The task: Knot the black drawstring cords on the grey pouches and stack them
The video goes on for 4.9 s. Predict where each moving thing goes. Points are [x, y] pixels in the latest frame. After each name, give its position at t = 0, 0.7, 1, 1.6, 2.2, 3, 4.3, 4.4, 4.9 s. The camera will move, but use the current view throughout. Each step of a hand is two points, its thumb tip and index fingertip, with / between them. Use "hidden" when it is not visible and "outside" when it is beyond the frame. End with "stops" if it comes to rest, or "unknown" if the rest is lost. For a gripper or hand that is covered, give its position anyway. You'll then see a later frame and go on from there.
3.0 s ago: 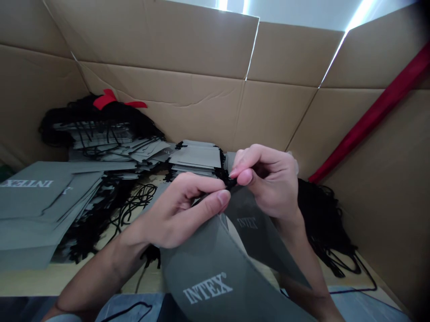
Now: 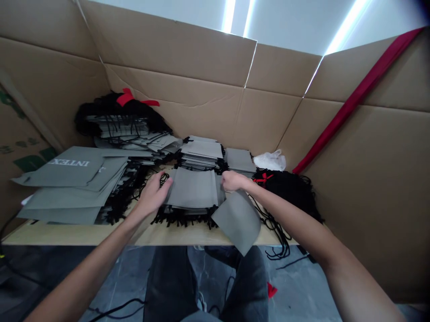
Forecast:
grey INTEX drawstring pouch: [238, 221] [246, 221] [246, 210] [246, 189] [236, 224] [235, 202] [228, 190] [228, 189] [225, 193]
grey INTEX drawstring pouch: [239, 159] [239, 159] [239, 159] [236, 155] [243, 147] [242, 147] [225, 138] [225, 138] [224, 154]
left hand: [172, 178]/[168, 172] [180, 167]/[178, 166] [205, 139]/[207, 151] [218, 142]/[214, 159] [233, 156]/[231, 157] [241, 166]/[231, 155] [232, 157]/[234, 163] [234, 154]/[234, 164] [238, 161]/[230, 176]
right hand: [217, 189]/[221, 185] [228, 190]/[231, 185] unknown

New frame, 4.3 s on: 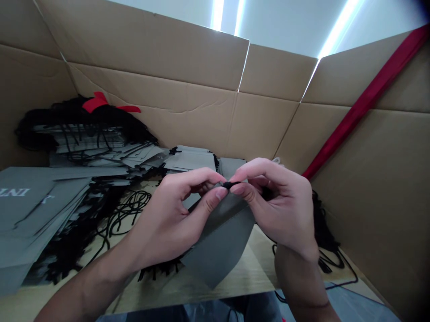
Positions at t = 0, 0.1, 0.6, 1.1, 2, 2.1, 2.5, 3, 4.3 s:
grey INTEX drawstring pouch: [225, 246] [225, 246] [220, 258] [235, 253] [228, 253] [240, 244] [242, 241] [232, 241] hidden
grey INTEX drawstring pouch: hidden hidden [201, 255] [216, 242] [232, 220] [232, 218] hidden hidden hidden
left hand: [229, 187]/[231, 195] [232, 184]/[232, 196] [238, 196]/[226, 218] [229, 177]/[214, 204] [232, 178]/[218, 199] [228, 172]/[214, 195] [224, 166]/[219, 188] [224, 166]/[217, 192] [225, 185]/[228, 187]
right hand: [227, 185]/[231, 187] [226, 186]/[231, 189] [229, 189]/[238, 197] [228, 185]/[230, 178] [231, 174]/[234, 172] [230, 179]/[233, 176] [237, 185]/[237, 176] [245, 176]/[251, 172] [227, 196]/[229, 178]

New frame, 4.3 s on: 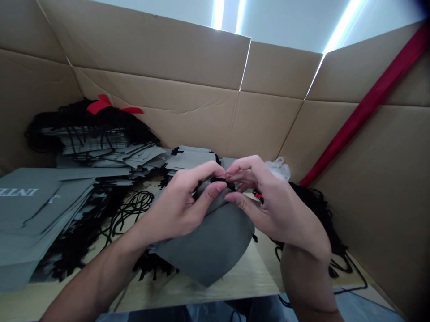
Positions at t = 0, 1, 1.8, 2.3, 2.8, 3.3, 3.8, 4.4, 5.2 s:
grey INTEX drawstring pouch: hidden [250, 252] [253, 253] [237, 247] [233, 225] [262, 270] [235, 251] [238, 247] [241, 262]
grey INTEX drawstring pouch: [205, 237] [211, 251] [214, 251] [196, 237] [192, 179] [211, 244] [209, 226] [204, 228] [205, 244]
left hand: [225, 186]/[227, 188] [228, 179]/[219, 182] [228, 180]/[223, 185] [223, 168]/[215, 174] unknown
right hand: [226, 197]/[228, 178] [242, 177]/[234, 177] [241, 175]/[234, 181] [247, 170]/[242, 168] [232, 196]/[210, 193] [236, 203]/[249, 214] [227, 192]/[224, 187] [234, 192]/[232, 189] [229, 212]/[225, 209]

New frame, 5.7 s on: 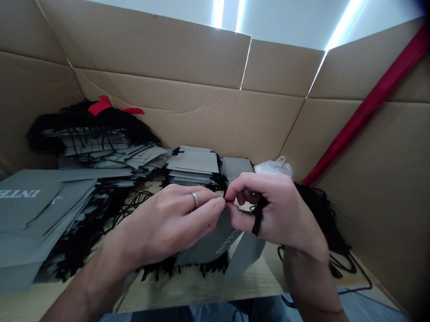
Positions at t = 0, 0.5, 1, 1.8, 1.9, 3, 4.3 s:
grey INTEX drawstring pouch: [244, 255] [253, 264] [255, 273] [241, 271] [238, 275] [277, 283] [302, 293]
grey INTEX drawstring pouch: [208, 241] [212, 245] [214, 282] [198, 257] [193, 260] [221, 240] [229, 290]
right hand: [236, 207]/[231, 206] [237, 210]/[233, 206] [233, 206]/[234, 200] [236, 203]/[236, 200] [232, 200]/[234, 198] [226, 231]/[236, 210] [238, 212]/[239, 206]

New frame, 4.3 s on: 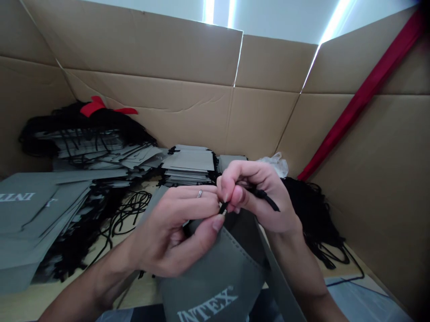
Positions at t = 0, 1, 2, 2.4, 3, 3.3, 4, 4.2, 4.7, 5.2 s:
grey INTEX drawstring pouch: [279, 282] [279, 277] [251, 250] [245, 242] [266, 289] [240, 275] [229, 254] [226, 252] [246, 255] [245, 268]
grey INTEX drawstring pouch: hidden [218, 272] hidden hidden hidden hidden [159, 231] [164, 226] [172, 226] [172, 226]
right hand: [222, 207]/[225, 202] [225, 218]/[228, 202] [224, 183]/[220, 170] [227, 170]/[227, 173] [220, 221]/[223, 206] [204, 209]/[207, 213] [197, 202]/[203, 208] [197, 204]/[203, 207] [211, 207]/[215, 204] [209, 222]/[210, 212]

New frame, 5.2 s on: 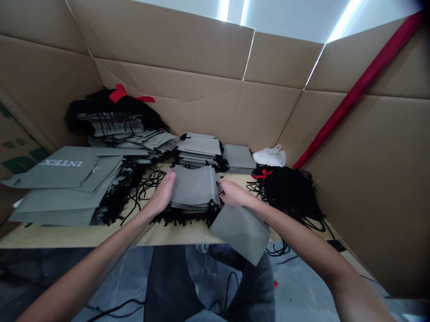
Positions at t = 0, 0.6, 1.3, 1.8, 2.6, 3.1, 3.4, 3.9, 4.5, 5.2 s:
grey INTEX drawstring pouch: [242, 230] [255, 210] [259, 181] [263, 171] [232, 179] [228, 183] [226, 186] [225, 187] [230, 192] [229, 190]
grey INTEX drawstring pouch: [239, 156] [239, 156] [237, 154] [235, 149] [219, 169] [205, 176] [204, 178] [204, 181] [209, 181] [215, 179]
right hand: [214, 196]/[215, 189] [230, 181]/[232, 176] [232, 168]/[234, 164] [237, 147]/[242, 146] [232, 151]/[229, 147] [231, 156]/[227, 152] [228, 160]/[224, 156] [227, 162]/[221, 159] [223, 164]/[223, 158] [224, 161]/[223, 157]

